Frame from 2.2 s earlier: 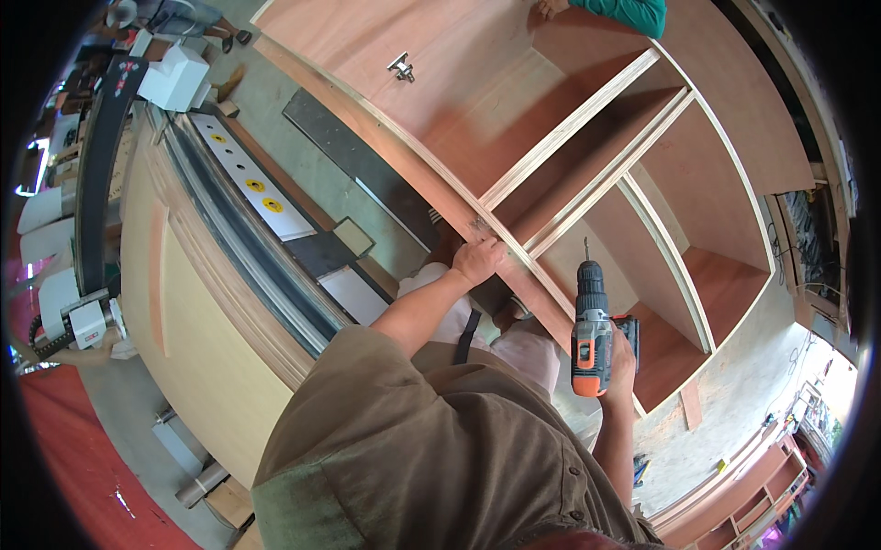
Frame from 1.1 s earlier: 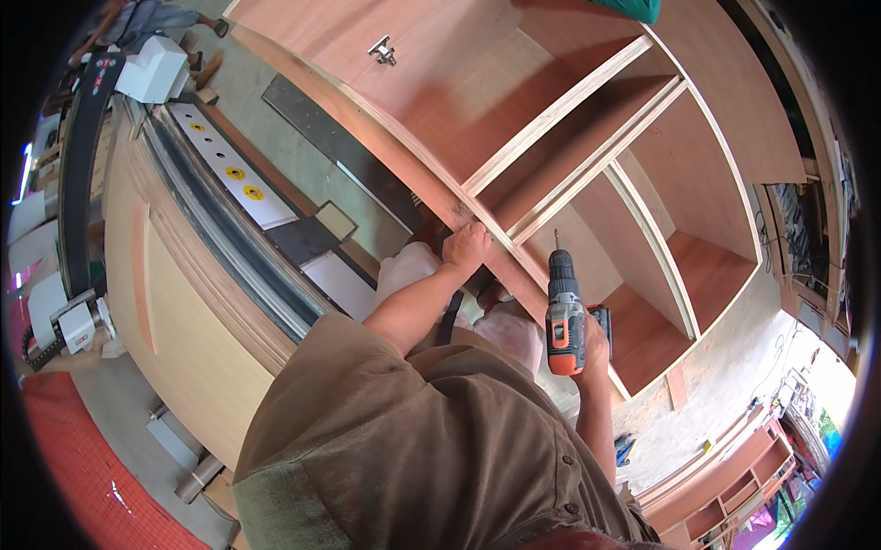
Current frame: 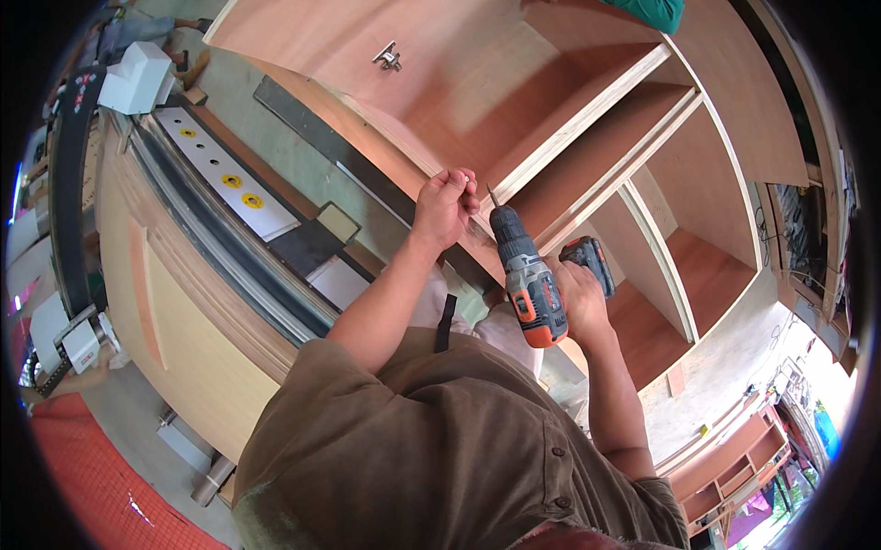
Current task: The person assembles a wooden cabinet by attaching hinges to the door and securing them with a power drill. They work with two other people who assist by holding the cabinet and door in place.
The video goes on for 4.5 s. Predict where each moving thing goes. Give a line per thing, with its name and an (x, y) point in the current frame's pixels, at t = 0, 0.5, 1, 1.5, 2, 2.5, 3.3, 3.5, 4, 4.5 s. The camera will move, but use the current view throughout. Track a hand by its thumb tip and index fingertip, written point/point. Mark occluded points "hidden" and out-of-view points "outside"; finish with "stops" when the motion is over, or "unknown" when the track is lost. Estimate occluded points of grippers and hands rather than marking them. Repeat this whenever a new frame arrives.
orange and black cordless drill: (534, 282) (498, 233) (480, 203) (473, 188) (469, 122) (443, 116) stops
small metal screw: (468, 180) (432, 149) (421, 126) (419, 117) hidden hidden (384, 74) (384, 74) (394, 71) (394, 71)
left hand: (459, 170)/(469, 176) (420, 127)/(426, 140) (414, 105)/(417, 120) (408, 97)/(417, 108) (405, 87)/(414, 85) (382, 73)/(393, 72) (379, 73)/(389, 74) (380, 74)/(389, 75) (443, 102)/(447, 108) (442, 104)/(447, 109)
right hand: (549, 290)/(546, 263) (517, 234)/(508, 202) (503, 201)/(493, 173) (498, 184)/(485, 157) (489, 112)/(481, 102) (462, 100)/(463, 96) stops

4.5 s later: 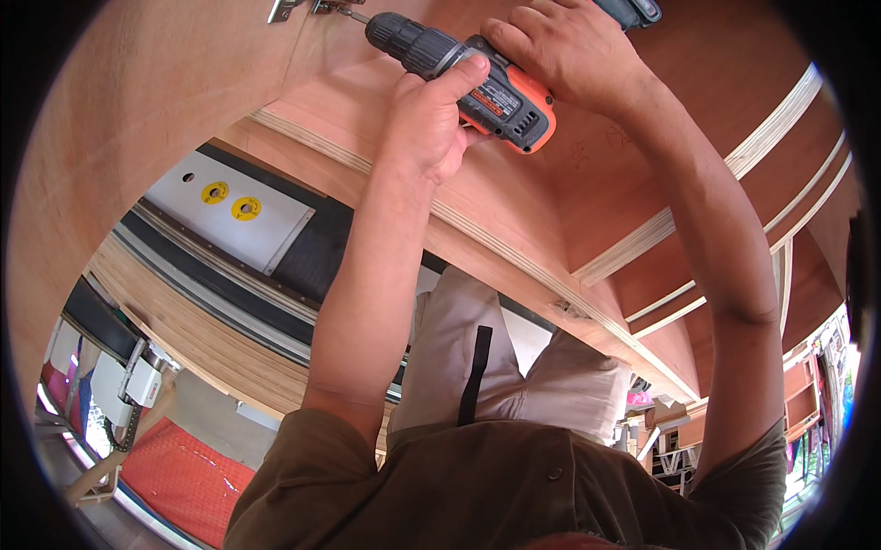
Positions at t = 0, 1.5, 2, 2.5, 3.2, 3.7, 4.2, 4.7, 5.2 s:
orange and black cordless drill: (487, 85) (484, 84) (481, 83) (480, 84) (486, 79) (577, 124) (698, 489) (698, 517) (685, 543)
left hand: (478, 58)/(488, 58) (474, 54)/(484, 57) (469, 53)/(480, 54) (468, 52)/(476, 54) (470, 48)/(482, 51) (567, 103)/(571, 93) (567, 445)/(579, 434) unknown
right hand: (523, 52)/(517, 36) (521, 52)/(517, 38) (518, 49)/(514, 35) (517, 47)/(518, 36) (523, 46)/(510, 30) (624, 95)/(584, 54) (723, 483)/(738, 487) (687, 519)/(708, 511) (681, 543)/(699, 543)

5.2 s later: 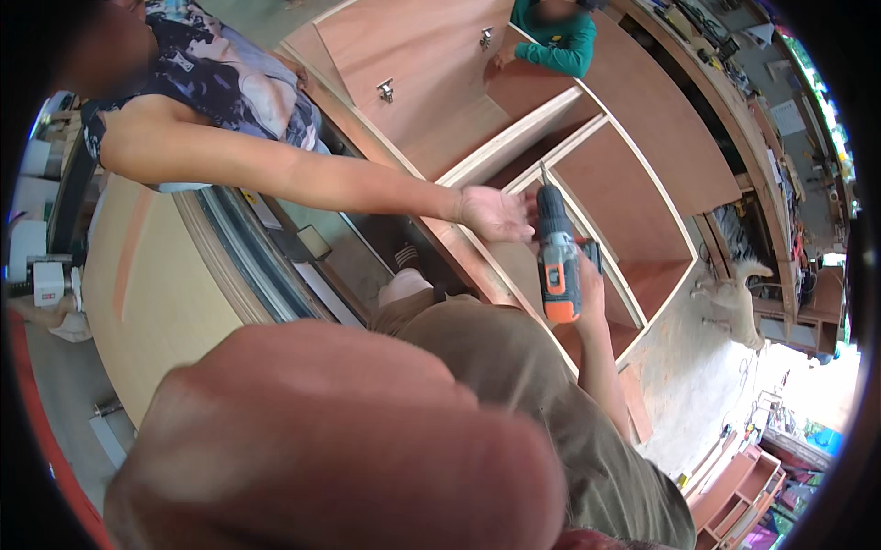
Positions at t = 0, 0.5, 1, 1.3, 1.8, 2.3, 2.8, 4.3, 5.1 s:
orange and black cordless drill: (559, 265) (523, 214) (492, 183) (474, 171) (452, 179) (451, 176) (458, 175) (492, 231) (536, 249)
left hand: outside (434, 257)/(424, 271) (466, 182)/(477, 169) (486, 166)/(490, 156) (452, 171)/(466, 162) (449, 169)/(464, 165) (457, 167)/(472, 163) (438, 224)/(435, 222) (467, 216)/(465, 216)
right hand: (558, 272)/(563, 246) (518, 234)/(526, 204) (476, 207)/(480, 190) (461, 198)/(464, 176) (445, 213)/(449, 188) (446, 212)/(448, 185) (455, 209)/(456, 182) (487, 249)/(494, 217) (529, 266)/(534, 250)

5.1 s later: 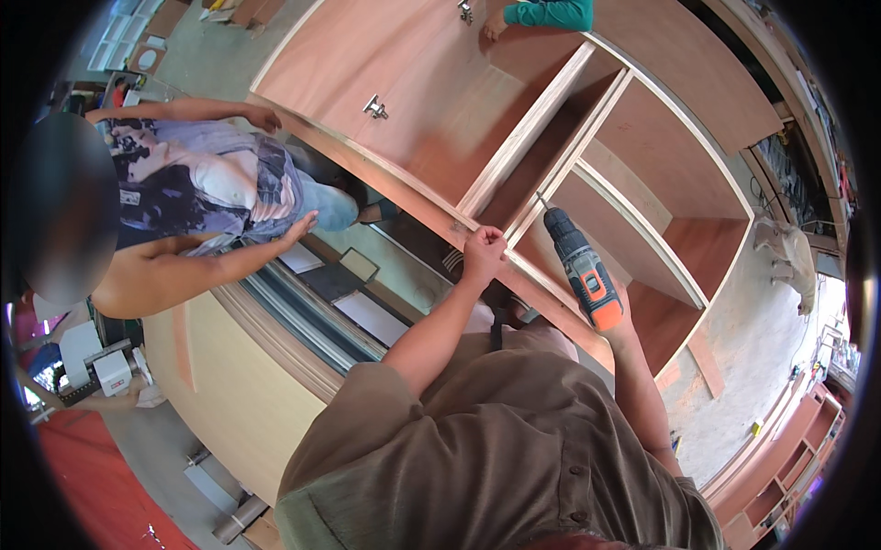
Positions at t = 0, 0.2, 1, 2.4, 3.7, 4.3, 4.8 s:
orange and black cordless drill: (585, 275) (592, 279) (607, 258) (503, 47) stops
small metal screw: (500, 234) (511, 214) (524, 174) (469, 12) (464, 15) (471, 14) (473, 14)
left hand: (503, 237)/(501, 237) (507, 214)/(506, 210) (517, 158)/(518, 163) (470, 18)/(473, 14) (463, 21)/(463, 16) (482, 22)/(488, 30) (485, 22)/(493, 31)
right hand: (580, 296)/(583, 276) (587, 305)/(584, 286) (596, 290)/(594, 271) (502, 42)/(501, 39) (494, 40)/(492, 37) stops

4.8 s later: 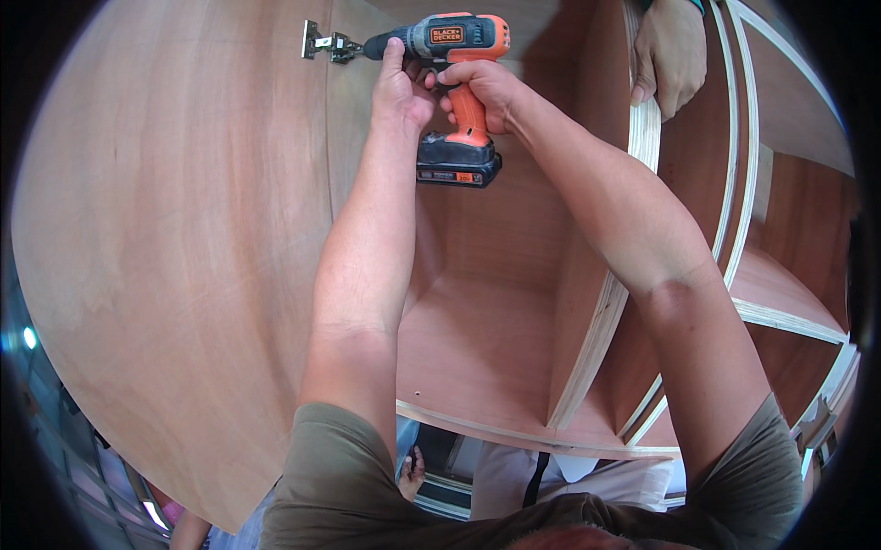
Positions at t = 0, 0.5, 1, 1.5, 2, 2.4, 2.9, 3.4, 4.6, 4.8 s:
orange and black cordless drill: (457, 77) (457, 77) (457, 77) (458, 78) (456, 76) (520, 173) (617, 425) (721, 481) (699, 492) (686, 485)
left hand: (388, 39)/(418, 43) (387, 43)/(415, 40) (388, 42)/(414, 43) (391, 40)/(415, 47) (388, 52)/(410, 58) (434, 257)/(429, 249) (569, 452)/(566, 449) (586, 414)/(581, 410) (610, 466)/(613, 461) (581, 471)/(580, 464)
right hand: (438, 77)/(432, 76) (439, 78)/(432, 73) (438, 78)/(432, 80) (438, 78)/(431, 82) (434, 73)/(431, 74) (452, 51)/(441, 57) (643, 409)/(625, 352) (711, 496)/(721, 463) (685, 509)/(685, 492) (667, 508)/(672, 482)

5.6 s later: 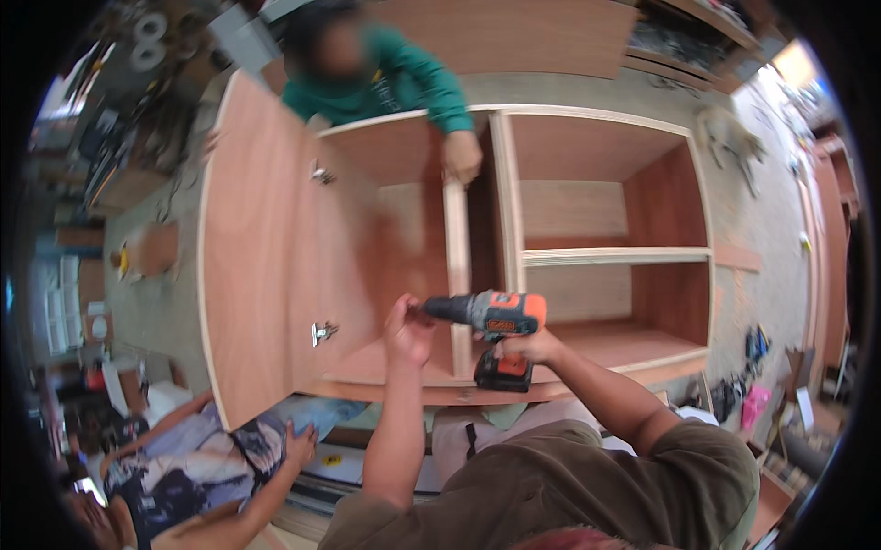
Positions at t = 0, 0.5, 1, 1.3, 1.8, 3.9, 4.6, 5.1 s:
orange and black cordless drill: (501, 327) (399, 202) (385, 178) (383, 179) (381, 179) stops
small metal screw: (410, 307) (339, 186) (329, 172) (326, 177) (324, 181) (332, 175) stops
left hand: (400, 301)/(403, 296) (340, 186)/(345, 185) (342, 178)/(335, 168) (342, 182)/(335, 171) (343, 184)/(334, 176) (482, 285)/(461, 276) stops
right hand: (499, 346)/(485, 328) (397, 211)/(388, 198) (379, 182)/(372, 176) (378, 181)/(371, 176) (378, 182)/(370, 178) (372, 186)/(368, 183) stops

